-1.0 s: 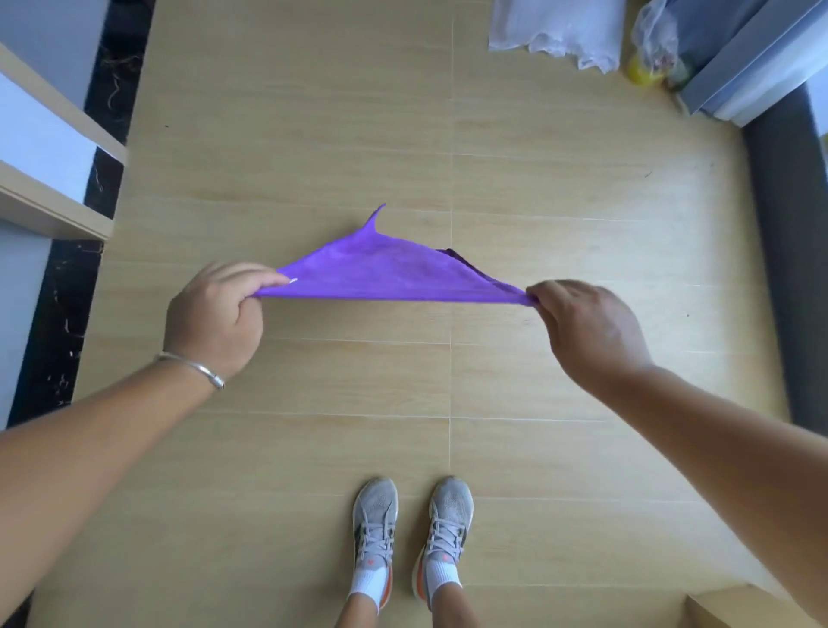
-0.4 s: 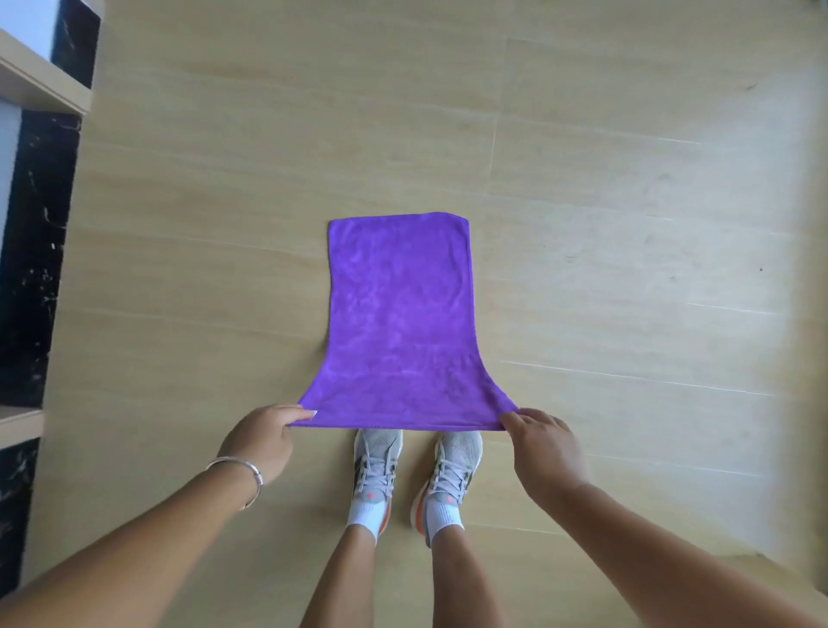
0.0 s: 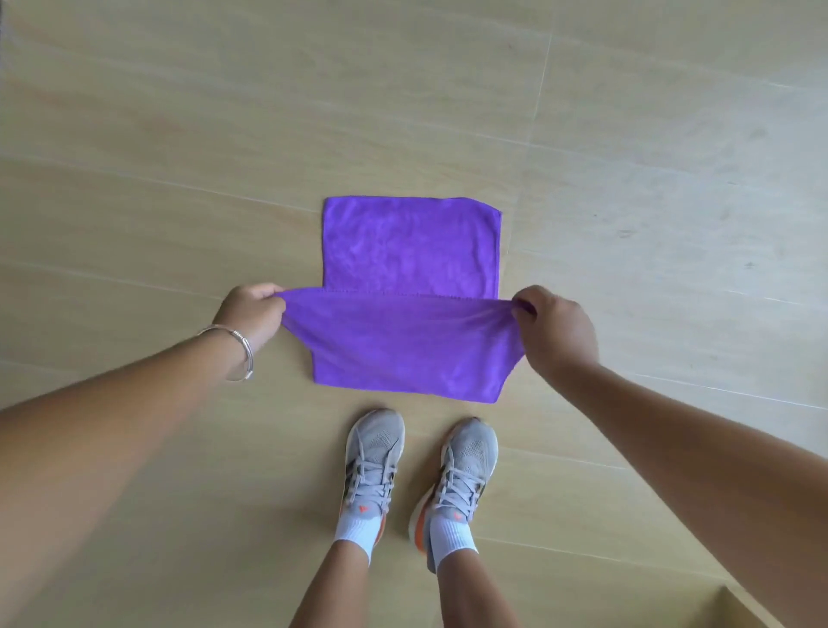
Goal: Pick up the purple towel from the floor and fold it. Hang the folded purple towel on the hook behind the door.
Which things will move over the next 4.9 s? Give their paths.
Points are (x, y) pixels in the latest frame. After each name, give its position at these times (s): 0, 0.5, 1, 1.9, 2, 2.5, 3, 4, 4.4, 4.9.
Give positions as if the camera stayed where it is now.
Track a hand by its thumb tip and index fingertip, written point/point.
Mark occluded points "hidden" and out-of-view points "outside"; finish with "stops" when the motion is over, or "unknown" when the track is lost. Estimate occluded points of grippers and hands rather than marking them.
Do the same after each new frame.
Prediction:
purple towel: (408, 311) (411, 283) (409, 282) (431, 278) (458, 177) hidden hidden hidden hidden hidden
left hand: (274, 308)/(294, 308) (365, 317)/(365, 286) (346, 381)/(356, 339) (196, 182)/(245, 193) outside unknown
right hand: (522, 307)/(515, 307) (458, 329)/(452, 304) (473, 365)/(463, 335) (708, 213)/(641, 221) outside unknown

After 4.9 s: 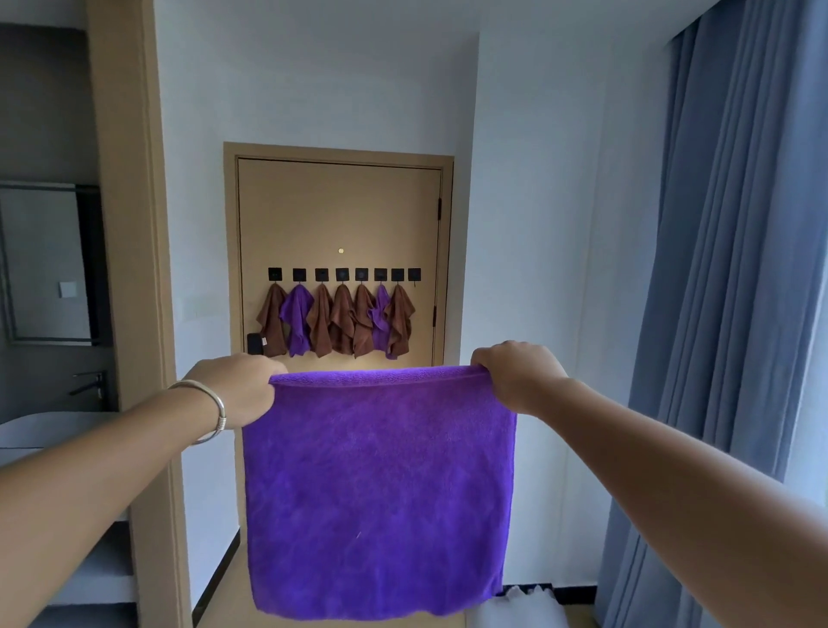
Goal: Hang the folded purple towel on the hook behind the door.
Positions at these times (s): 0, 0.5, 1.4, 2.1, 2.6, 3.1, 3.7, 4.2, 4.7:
purple towel: (379, 492) (417, 403) (361, 352) (357, 341) (373, 320) (386, 323) (402, 314) (403, 318) (417, 323)
left hand: (258, 377)/(271, 398) (333, 328)/(340, 342) (311, 301)/(316, 311) (318, 302)/(327, 308) (344, 293)/(354, 296) (374, 287)/(370, 291) (391, 286)/(404, 285) (404, 289)/(408, 290) (413, 309)/(413, 304)
right hand: (493, 362)/(474, 362) (493, 318)/(478, 319) (414, 298)/(406, 302) (403, 301)/(397, 304) (417, 297)/(407, 300) (411, 294)/(415, 297) (426, 285)/(417, 283) (423, 295)/(421, 288) (419, 302)/(420, 296)

